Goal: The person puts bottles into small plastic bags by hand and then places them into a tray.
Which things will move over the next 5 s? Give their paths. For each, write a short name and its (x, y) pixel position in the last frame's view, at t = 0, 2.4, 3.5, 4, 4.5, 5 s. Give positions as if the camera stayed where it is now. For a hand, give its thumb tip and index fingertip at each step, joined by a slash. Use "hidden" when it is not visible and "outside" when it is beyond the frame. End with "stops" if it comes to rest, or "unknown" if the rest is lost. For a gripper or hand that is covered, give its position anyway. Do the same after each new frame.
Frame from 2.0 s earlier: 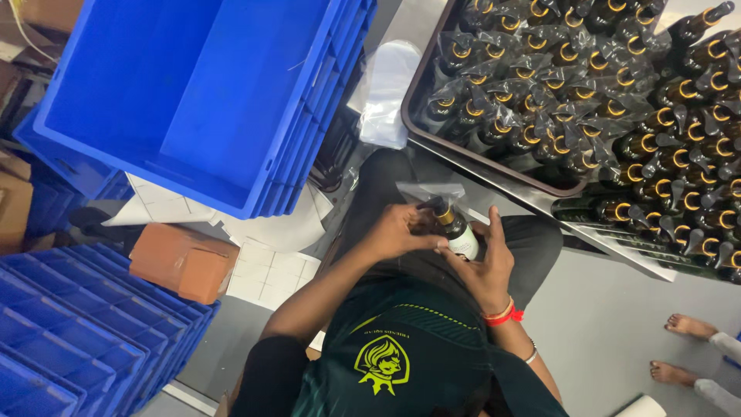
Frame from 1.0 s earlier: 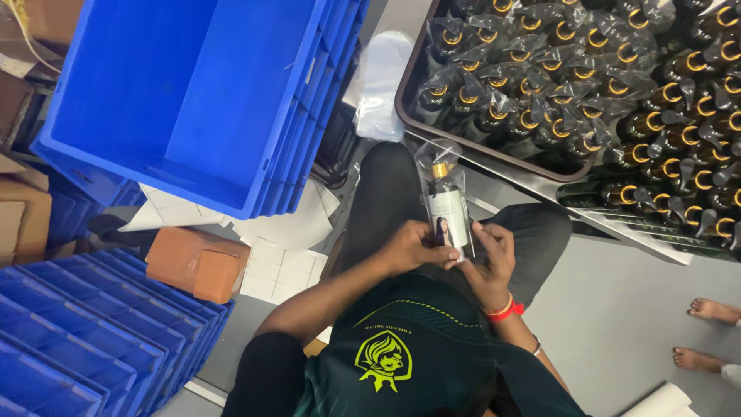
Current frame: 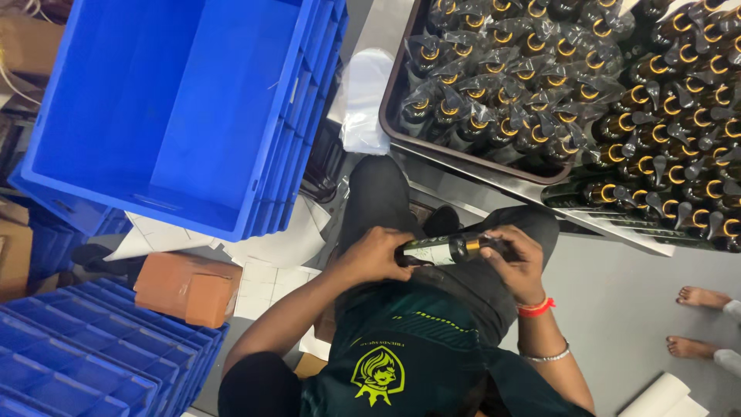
dark pump bottle with gold collar: hidden outside (464, 268) (455, 271) (461, 258) (460, 252)
small clear plastic bag: hidden hidden (389, 202) (398, 202) (395, 207) (414, 210)
left hand: (410, 273)/(413, 243) (365, 160)/(364, 135) (390, 212)/(391, 201) (400, 215)/(405, 205) (408, 209)/(417, 210) (428, 225)/(433, 220)
right hand: (483, 249)/(488, 235) outside (447, 275)/(462, 254) (442, 282)/(454, 254) (447, 272)/(464, 237) (446, 268)/(465, 232)

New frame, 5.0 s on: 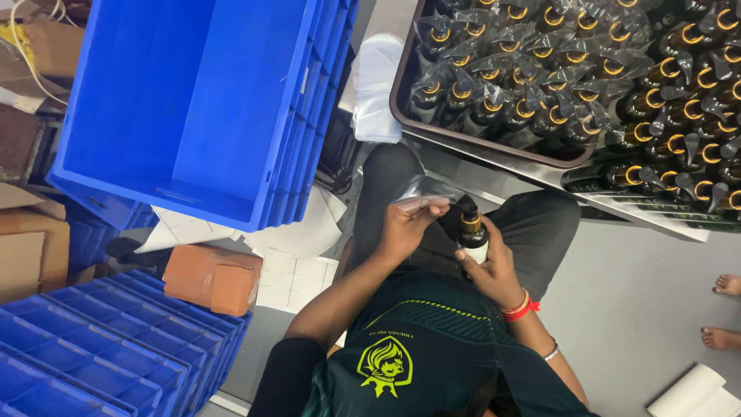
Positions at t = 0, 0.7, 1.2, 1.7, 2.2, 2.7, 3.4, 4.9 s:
small clear plastic bag: (424, 195) (436, 199) (450, 207) (451, 207) (446, 205) (461, 207) (457, 192) (479, 202)
left hand: (438, 209)/(443, 204) (452, 225)/(457, 218) (459, 232)/(465, 213) (460, 241)/(467, 219) (457, 236)/(456, 197) (471, 247)/(473, 222) (466, 241)/(465, 225) (481, 274)/(477, 258)
right hand: (458, 253)/(477, 215) (459, 257)/(472, 218) (450, 264)/(457, 225) (445, 266)/(515, 194) (447, 266)/(512, 197) (454, 272)/(529, 205) (466, 258)/(482, 240) (484, 256)/(487, 260)

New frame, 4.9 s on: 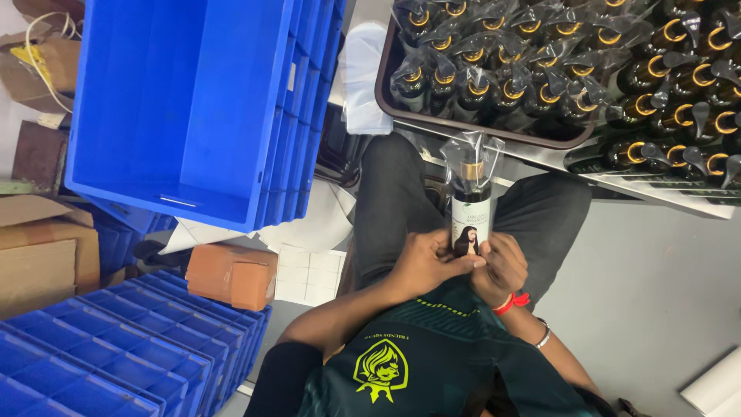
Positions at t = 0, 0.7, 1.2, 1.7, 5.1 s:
dark pump bottle with gold collar: (470, 211) (464, 212) (459, 210) (454, 231) hidden
small clear plastic bag: (471, 188) (463, 192) (457, 192) (463, 220) hidden
left hand: (476, 263)/(472, 247) (465, 249)/(464, 238) (463, 249)/(464, 235) (445, 266)/(447, 244) (347, 135)/(336, 129)
right hand: (479, 243)/(482, 248) (476, 255)/(478, 247) (473, 260)/(476, 245) (501, 200)/(495, 188) outside

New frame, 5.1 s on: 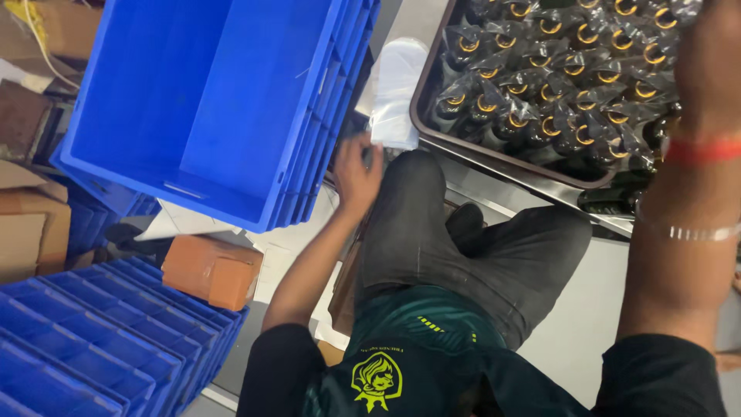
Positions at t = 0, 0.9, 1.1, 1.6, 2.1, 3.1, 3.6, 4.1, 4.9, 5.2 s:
dark pump bottle with gold collar: hidden (513, 279) (514, 280) (517, 279) (518, 277) (487, 252) (500, 260) (504, 262) (497, 257) (484, 255)
small clear plastic bag: hidden (386, 80) (389, 84) (388, 84) (361, 83) (430, 178) (449, 202) (460, 205) (484, 229) (464, 215)
left hand: (381, 147)/(370, 139) (386, 105)/(371, 96) (388, 104)/(369, 98) (384, 101)/(367, 101) (368, 79)/(354, 83) (430, 194)/(432, 183) (458, 219)/(450, 195) (468, 232)/(462, 203) (488, 264)/(491, 240) (467, 236)/(469, 222)
right hand: (709, 0)/outside (520, 272)/(527, 264) (518, 273)/(525, 264) (504, 278)/(521, 258) (502, 277)/(520, 258) (471, 273)/(494, 232) (478, 274)/(514, 242) (482, 273)/(523, 245) (479, 276)/(551, 233) (480, 303)/(505, 255)

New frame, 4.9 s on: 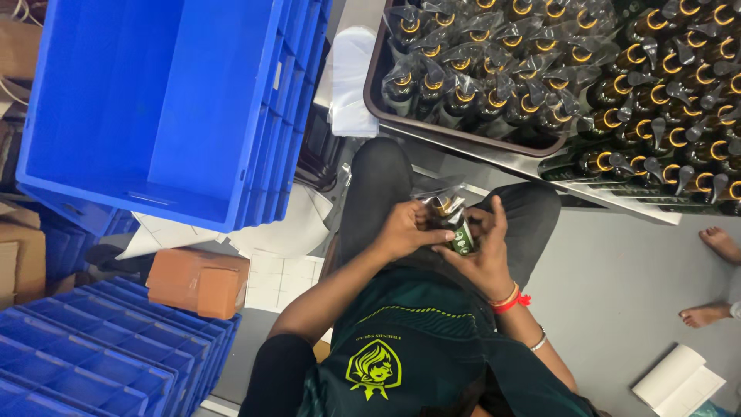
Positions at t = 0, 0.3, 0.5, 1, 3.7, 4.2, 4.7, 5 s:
dark pump bottle with gold collar: (455, 228) (441, 227) (443, 230) (440, 223) hidden hidden hidden hidden
small clear plastic bag: (441, 203) (420, 191) (428, 198) (433, 206) hidden hidden hidden hidden
left hand: (448, 237)/(450, 213) (424, 211)/(426, 198) (429, 219)/(430, 205) (445, 271)/(449, 253) (403, 218)/(405, 210) stops
right hand: (440, 249)/(499, 197) (440, 274)/(457, 222) (451, 271)/(455, 237) (453, 257)/(459, 233) unknown

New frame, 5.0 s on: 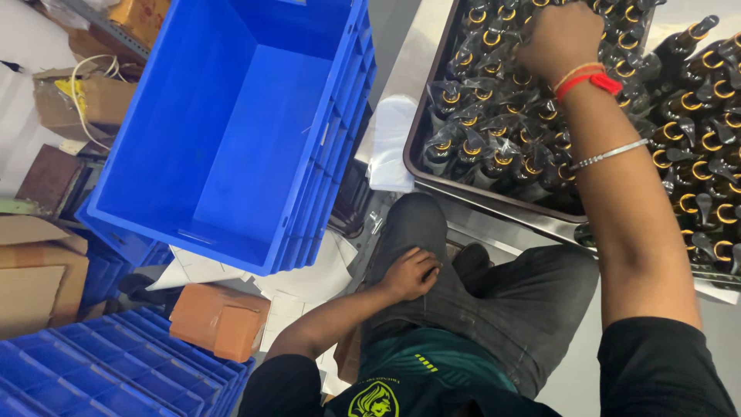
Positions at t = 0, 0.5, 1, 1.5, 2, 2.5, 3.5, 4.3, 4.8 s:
dark pump bottle with gold collar: hidden hidden hidden (521, 325) (508, 335) (504, 335) (488, 309) (481, 294) (475, 287)
small clear plastic bag: hidden hidden hidden hidden (368, 141) (376, 139) (402, 194) (434, 228) (431, 233)
left hand: (435, 273)/(438, 266) (435, 270)/(437, 265) (433, 266)/(433, 255) (373, 160)/(364, 160) (375, 141)/(358, 142) (376, 148)/(369, 150) (400, 212)/(372, 188) (445, 244)/(440, 225) (438, 239)/(432, 225)
right hand: (518, 46)/(532, 37) (481, 30)/(506, 20) (587, 36)/(589, 43) (534, 316)/(540, 313) (490, 345)/(505, 314) (486, 346)/(500, 314) (471, 319)/(492, 288) (459, 302)/(485, 273) (455, 296)/(483, 267)

